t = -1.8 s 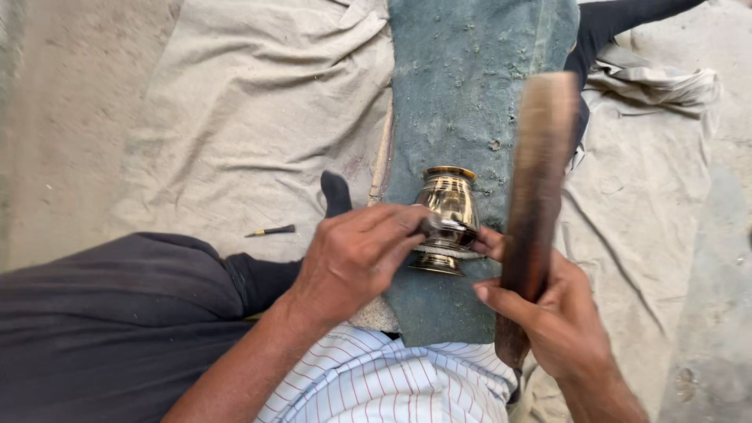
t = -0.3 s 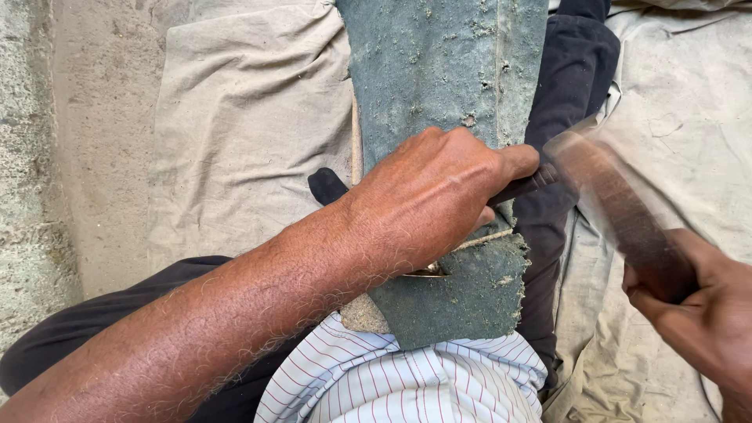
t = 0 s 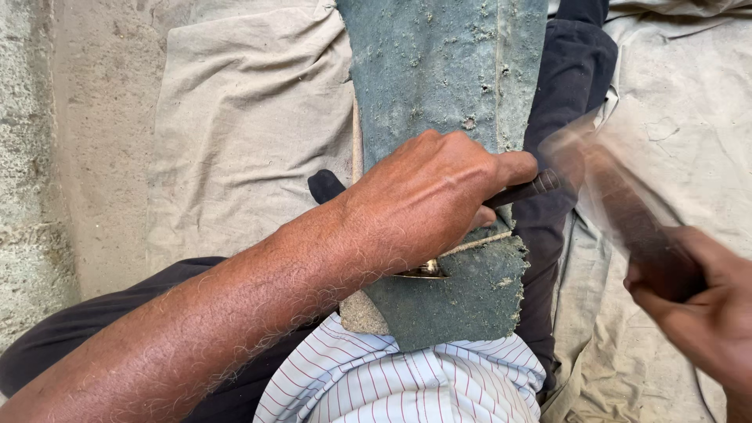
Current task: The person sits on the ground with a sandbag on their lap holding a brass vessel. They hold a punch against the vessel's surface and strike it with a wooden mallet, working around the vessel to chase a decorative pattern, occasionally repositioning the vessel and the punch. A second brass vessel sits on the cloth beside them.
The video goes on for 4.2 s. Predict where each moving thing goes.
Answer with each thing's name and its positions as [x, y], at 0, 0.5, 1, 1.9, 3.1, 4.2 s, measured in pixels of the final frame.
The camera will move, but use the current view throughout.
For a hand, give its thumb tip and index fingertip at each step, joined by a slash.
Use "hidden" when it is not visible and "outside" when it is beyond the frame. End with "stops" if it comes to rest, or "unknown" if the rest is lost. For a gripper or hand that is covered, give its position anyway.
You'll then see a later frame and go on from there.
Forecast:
wooden mallet stick: [629, 215] [635, 208] [639, 202] outside outside outside
dark steel punch: [517, 193] [514, 194] [512, 194] [516, 182] [520, 179] [512, 172]
left hand: [493, 223]/[526, 170] [490, 226]/[526, 171] [490, 226]/[527, 167] [498, 219]/[533, 156] [505, 216]/[532, 156] [498, 215]/[520, 155]
right hand: [623, 281]/[641, 251] [641, 277]/[651, 247] [643, 268]/[660, 241] [685, 249]/[725, 216] [743, 226]/outside outside

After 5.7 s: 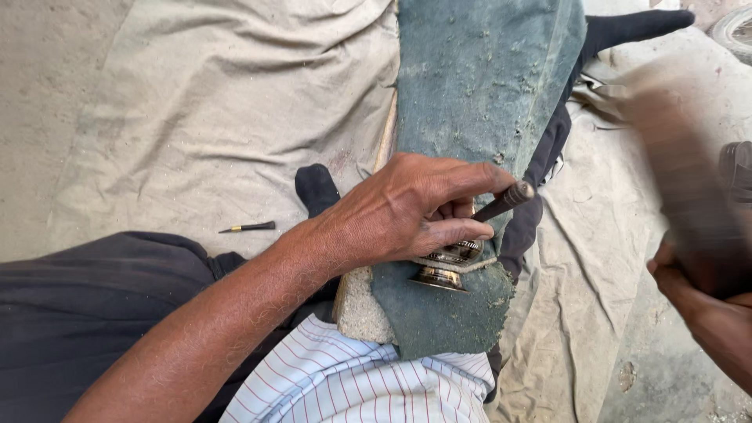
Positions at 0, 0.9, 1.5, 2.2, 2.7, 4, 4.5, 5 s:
wooden mallet stick: [693, 194] [740, 206] [484, 237] [483, 224] [489, 216] [519, 283] [550, 272] [512, 268]
dark steel punch: [498, 204] [487, 199] [422, 227] [366, 179] [448, 185] [485, 241] [479, 234] [479, 227]
engraved brass vessel: [449, 244] [449, 244] [501, 246] [459, 236] [458, 272] stops
left hand: [488, 239]/[514, 182] [474, 231]/[496, 180] [403, 251]/[408, 218] [377, 214]/[377, 182] [449, 215]/[451, 185] [455, 262]/[486, 228] [455, 256]/[486, 225] [459, 253]/[484, 219]
right hand: [668, 263]/[690, 224] [676, 258]/[677, 232] [448, 289]/[458, 243] [463, 274]/[467, 223] [445, 269]/[456, 240] [490, 325]/[506, 312] [507, 312]/[523, 305] [507, 321]/[524, 304]

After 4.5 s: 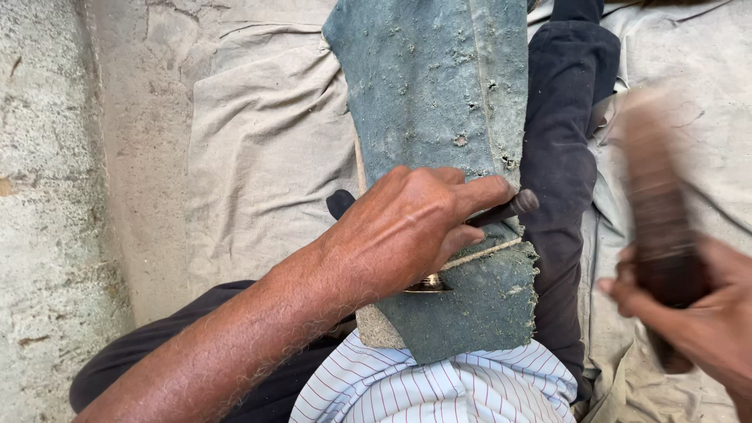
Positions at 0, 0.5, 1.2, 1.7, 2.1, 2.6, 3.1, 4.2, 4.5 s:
wooden mallet stick: [660, 223] [614, 228] [739, 219] outside outside outside outside [735, 142] outside
dark steel punch: [499, 211] [495, 205] [496, 205] [495, 199] [496, 194] [495, 192] [496, 191] [490, 190] [485, 185]
left hand: [479, 242]/[505, 200] [481, 238]/[499, 195] [478, 235]/[505, 190] [480, 231]/[503, 184] [482, 230]/[504, 180] [484, 229]/[502, 175] [487, 228]/[504, 170] [485, 229]/[494, 167] [483, 225]/[492, 164]
right hand: [611, 283]/[633, 271] [623, 293]/[645, 268] [638, 277]/[662, 263] [664, 269]/[694, 276] [664, 263]/[696, 252] [676, 270]/[706, 246] [702, 244]/[736, 236] outside outside

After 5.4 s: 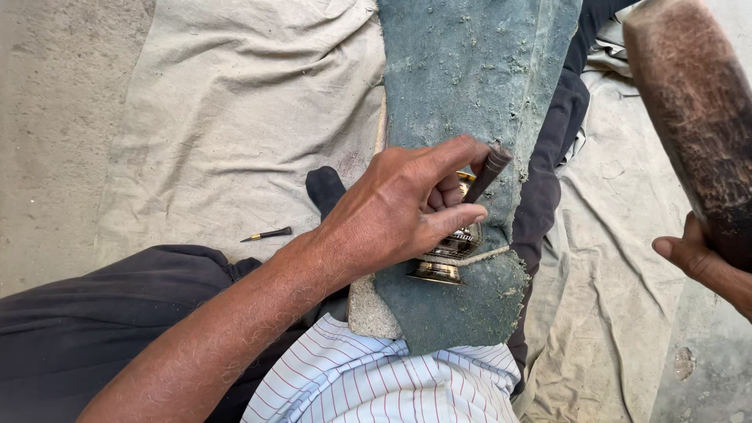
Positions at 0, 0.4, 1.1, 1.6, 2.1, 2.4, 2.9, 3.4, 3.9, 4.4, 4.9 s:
wooden mallet stick: [705, 135] [663, 176] [648, 207] [734, 283] [707, 101] [750, 230] [722, 60] [637, 125] [728, 65] [622, 155] outside
dark steel punch: [483, 180] [485, 190] [484, 194] [485, 188] [475, 190] [472, 184] [461, 177] [461, 179] [455, 180] [454, 182] [453, 176]
left hand: [481, 222]/[488, 171] [476, 228]/[495, 172] [475, 228]/[492, 176] [476, 226]/[497, 166] [471, 231]/[482, 175] [464, 223]/[479, 167] [461, 217]/[468, 162] [462, 220]/[468, 166] [458, 220]/[461, 163] [458, 221]/[467, 161] [457, 217]/[461, 159]
right hand: [649, 251]/[687, 271] [667, 249]/[698, 276] [669, 244]/[699, 255] [692, 231]/[713, 232] [675, 235]/[680, 205] [688, 227]/[698, 206] [690, 198]/[706, 191] [691, 196]/[709, 197] [686, 182]/[694, 180] [693, 174]/[692, 169] [691, 180]/[694, 172]

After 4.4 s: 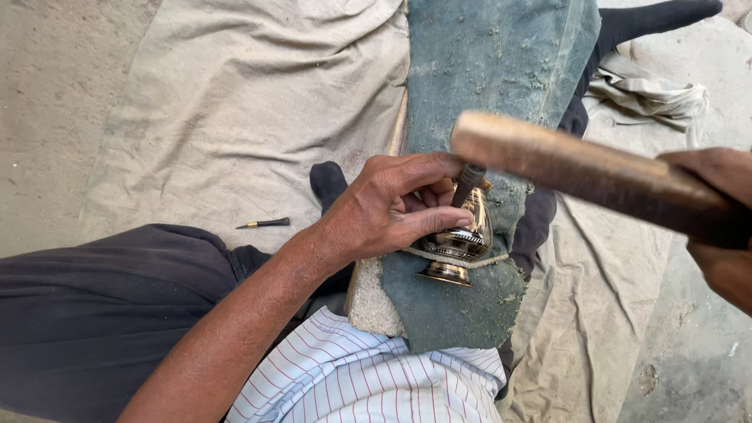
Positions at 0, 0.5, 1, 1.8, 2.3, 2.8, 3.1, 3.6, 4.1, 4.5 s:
wooden mallet stick: [611, 179] [743, 146] outside [517, 218] [525, 236] [627, 298] [623, 284] [629, 322] [636, 256] [653, 272]
dark steel punch: [464, 188] [463, 182] [463, 185] [442, 231] [391, 191] [507, 225] [513, 235] [510, 231] stops
engraved brass vessel: [458, 231] [458, 231] [458, 231] [457, 228] [468, 257] stops
left hand: [464, 227]/[479, 170] [463, 222]/[472, 167] [461, 223]/[472, 170] [431, 247]/[440, 216] [407, 224]/[410, 197] [490, 253]/[518, 211] [486, 261]/[523, 224] [487, 259]/[516, 219] stops
right hand: [674, 202]/[674, 198] [673, 207]/[676, 201] [681, 221]/[677, 198] [476, 283]/[484, 244] [472, 298]/[480, 253] [563, 307]/[581, 286] [545, 313]/[569, 315] [579, 298]/[602, 315] [586, 301]/[612, 306] [597, 298]/[621, 313]

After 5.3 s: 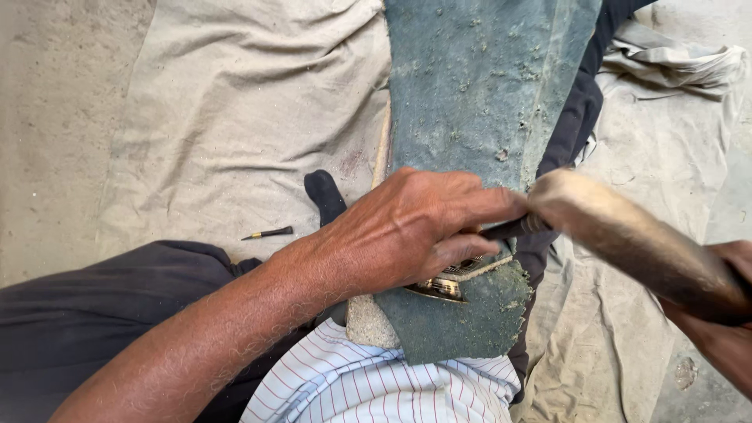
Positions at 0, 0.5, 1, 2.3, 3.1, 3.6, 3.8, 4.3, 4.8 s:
wooden mallet stick: [646, 247] [677, 221] outside outside [626, 245] [595, 277] [605, 279] [568, 270] [634, 298]
dark steel punch: [509, 229] [508, 226] [501, 215] [488, 204] [397, 207] [522, 233] stops
left hand: [494, 256]/[528, 208] [492, 255]/[522, 203] [489, 253]/[516, 197] [481, 240]/[499, 183] [405, 236]/[405, 196] [494, 251]/[524, 215] [481, 227]/[532, 213] [483, 235]/[531, 216] [493, 260]/[532, 221]
right hand: [662, 289]/[690, 276] [672, 282]/[708, 287] [677, 264]/[707, 285] [709, 242]/[751, 254] [532, 312]/[542, 292] [522, 322]/[537, 313] [530, 321]/[545, 313] [549, 320]/[566, 309] [563, 320]/[577, 305]

